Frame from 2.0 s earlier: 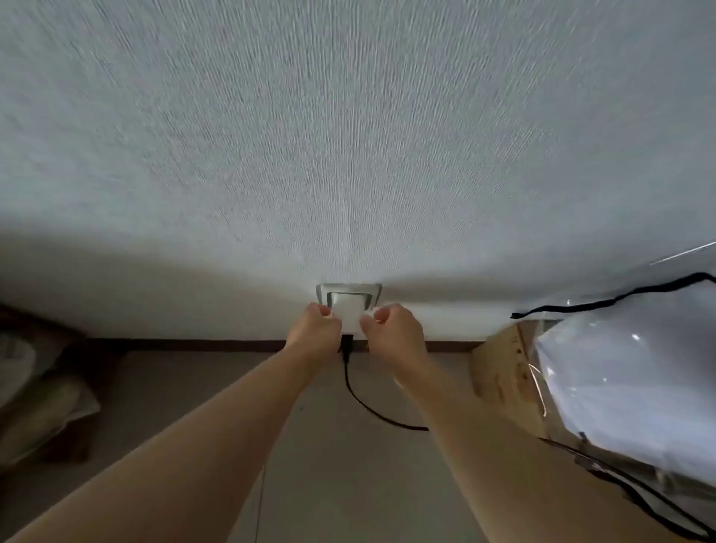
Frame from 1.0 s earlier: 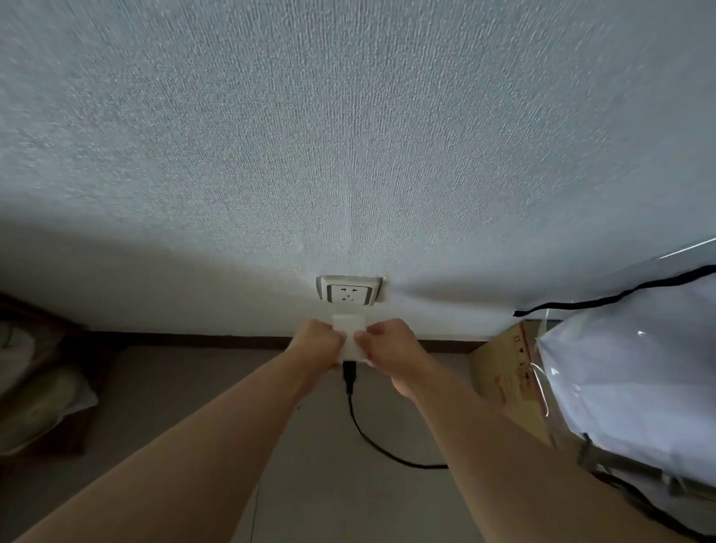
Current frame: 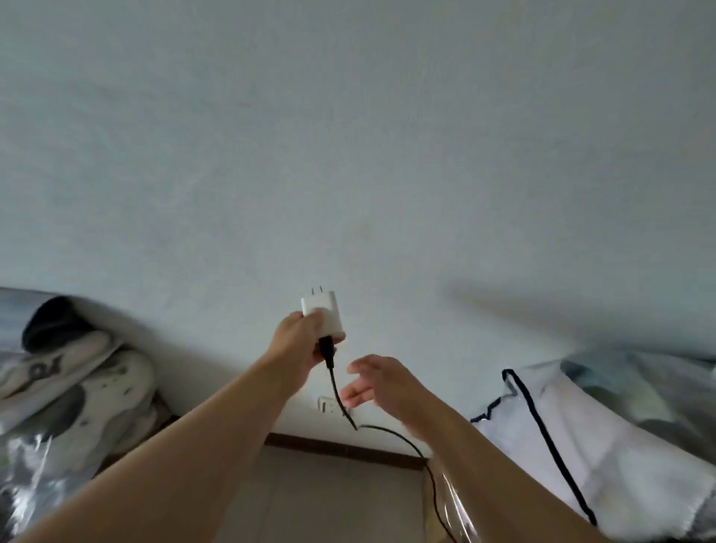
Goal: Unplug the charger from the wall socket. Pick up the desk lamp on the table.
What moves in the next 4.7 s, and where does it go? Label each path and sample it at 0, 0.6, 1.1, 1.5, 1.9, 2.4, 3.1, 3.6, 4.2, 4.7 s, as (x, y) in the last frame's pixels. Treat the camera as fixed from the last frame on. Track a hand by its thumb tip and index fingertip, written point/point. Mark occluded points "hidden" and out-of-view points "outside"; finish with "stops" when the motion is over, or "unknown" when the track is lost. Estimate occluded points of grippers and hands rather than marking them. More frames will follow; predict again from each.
white charger plug: (321, 313) (241, 244) (211, 336) hidden hidden hidden hidden outside outside outside
black lamp cable: (380, 429) (291, 493) hidden hidden hidden hidden hidden hidden outside outside
left hand: (318, 312)/(322, 317) (223, 233)/(260, 244) (290, 463)/(274, 405) unknown
right hand: (359, 367)/(344, 371) (329, 470)/(333, 473) outside unknown

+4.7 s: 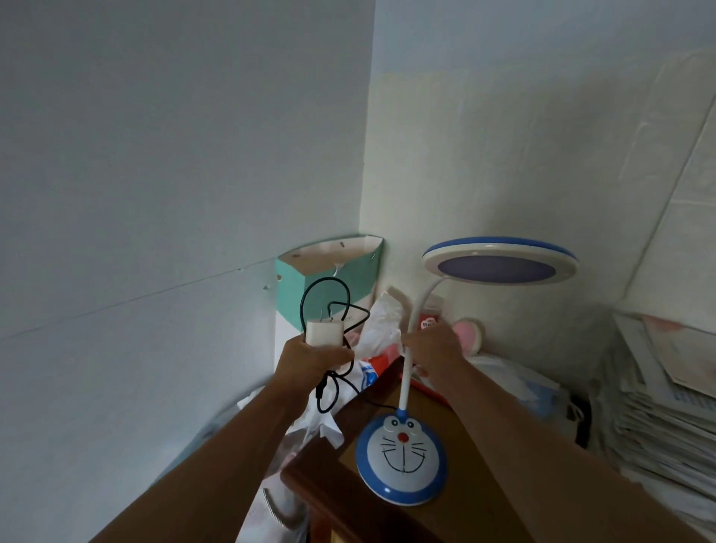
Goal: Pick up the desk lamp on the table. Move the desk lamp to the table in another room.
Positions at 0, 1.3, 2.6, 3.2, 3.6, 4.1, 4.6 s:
blue and white Doraemon desk lamp: (402, 457) (402, 485) hidden hidden hidden hidden hidden
right hand: (401, 336)/(412, 335) (433, 332)/(430, 337) unknown

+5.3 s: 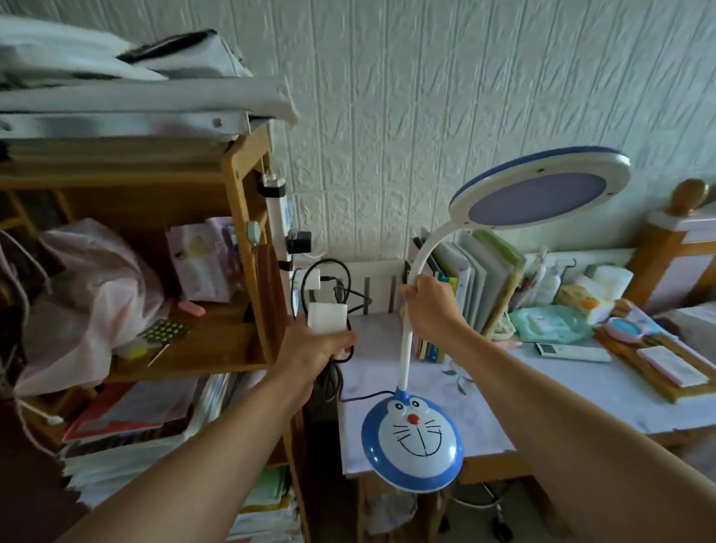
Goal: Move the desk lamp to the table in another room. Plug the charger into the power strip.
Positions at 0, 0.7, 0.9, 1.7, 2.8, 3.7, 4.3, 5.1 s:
white charger plug: (328, 320) (353, 296) (354, 298) (353, 310) (342, 305) (343, 259) (334, 243) (326, 221)
black lamp cable: (348, 308) (365, 286) (363, 286) (353, 292) (357, 293) (366, 283) (357, 275) (369, 281)
blue and white Doraemon desk lamp: (412, 440) (408, 355) (402, 354) (391, 340) stops
left hand: (355, 338)/(337, 321) (373, 304)/(356, 294) (373, 303)/(356, 297) (369, 311)/(355, 311) (361, 306)/(348, 304) (367, 260)/(334, 251) (338, 228)/(320, 233) (313, 215)/(309, 215)
right hand: (405, 284)/(405, 295) (393, 266)/(391, 274) (389, 274)/(384, 280) (368, 276)/(368, 275) (375, 288)/(370, 291) (358, 230)/(357, 242) (372, 245)/(368, 253) (328, 223)/(332, 228)

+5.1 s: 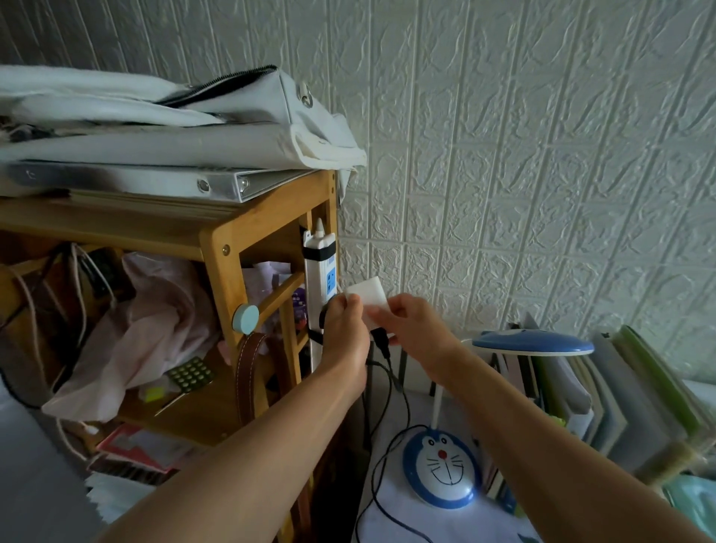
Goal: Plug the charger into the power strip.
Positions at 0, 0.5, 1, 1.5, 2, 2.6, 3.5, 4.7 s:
white charger plug: (368, 302) (363, 290) (357, 287) (354, 288) (348, 285) (352, 285) hidden (348, 285)
black lamp cable: (397, 414) (435, 381) (421, 384) (418, 386) (412, 377) (411, 384) (409, 381) (419, 431)
left hand: (349, 294)/(352, 287) (337, 315)/(328, 294) (336, 313)/(325, 295) (337, 310)/(324, 288) (337, 304)/(324, 283) (357, 303)/(346, 268) (361, 296)/(371, 270) (406, 450)/(400, 405)
right hand: (367, 307)/(374, 313) (370, 286)/(367, 273) (359, 285)/(358, 271) (356, 286)/(356, 271) (351, 283)/(351, 270) (365, 299)/(380, 259) (395, 292)/(388, 291) (428, 440)/(429, 405)

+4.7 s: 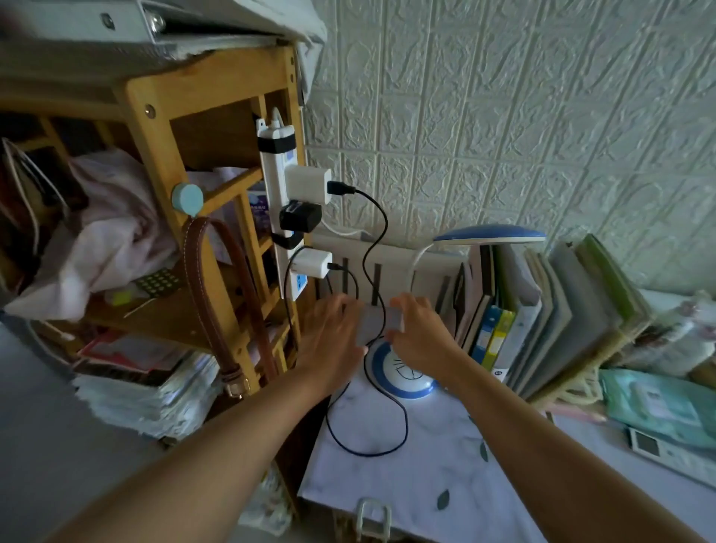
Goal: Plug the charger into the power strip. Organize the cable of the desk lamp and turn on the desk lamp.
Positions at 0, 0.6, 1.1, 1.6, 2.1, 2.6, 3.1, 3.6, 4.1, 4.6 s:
black lamp cable: (378, 325) (376, 326) (354, 341) (327, 343) (337, 353) (341, 339) (339, 340) (352, 305) stops
left hand: (365, 340)/(361, 302) (359, 389)/(369, 347) (341, 371)/(337, 367) (282, 376)/(291, 369) (312, 414)/(320, 387) (321, 393)/(323, 370) (312, 405)/(316, 375) (339, 395)/(337, 358) (391, 396)/(388, 352) (406, 382)/(390, 353)
right hand: (385, 330)/(389, 302) (383, 347)/(373, 333) (359, 341)/(356, 336) (334, 347)/(324, 346) (342, 374)/(335, 362) (337, 338)/(343, 331) (338, 319)/(332, 323) (366, 344)/(366, 320) (407, 387)/(421, 361) (408, 378)/(422, 361)

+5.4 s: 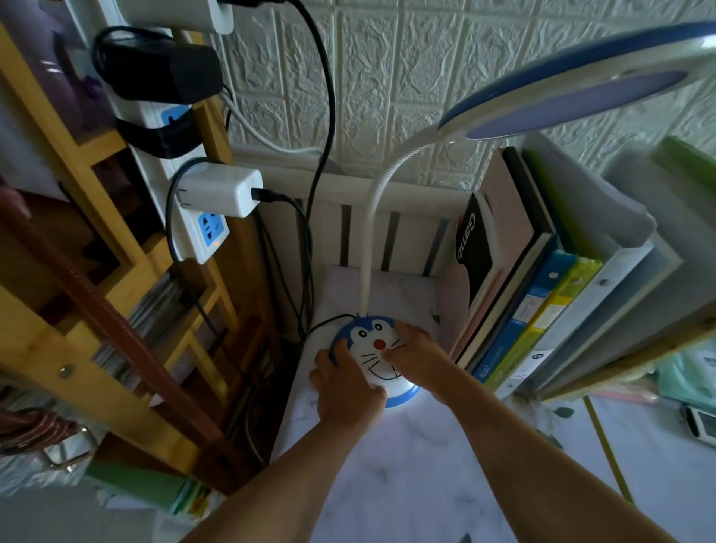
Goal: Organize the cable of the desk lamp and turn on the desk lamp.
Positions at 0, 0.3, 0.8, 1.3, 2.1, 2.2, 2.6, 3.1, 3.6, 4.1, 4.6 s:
left hand: (377, 386)/(337, 336) (377, 388)/(338, 338) (378, 397)/(346, 338) (369, 407)/(362, 344) (350, 418)/(344, 344) (352, 420)/(344, 344) (356, 420)/(347, 343) (362, 418)/(355, 342) (364, 434)/(349, 346) (362, 431)/(351, 348) (363, 425)/(358, 349)
right hand: (381, 349)/(388, 328) (387, 365)/(393, 324) (386, 377)/(390, 326) (395, 393)/(371, 334) (375, 409)/(398, 340) (377, 413)/(404, 343) (374, 402)/(387, 334) (387, 391)/(372, 332) (369, 414)/(391, 341) (379, 409)/(387, 339) (380, 405)/(372, 339)

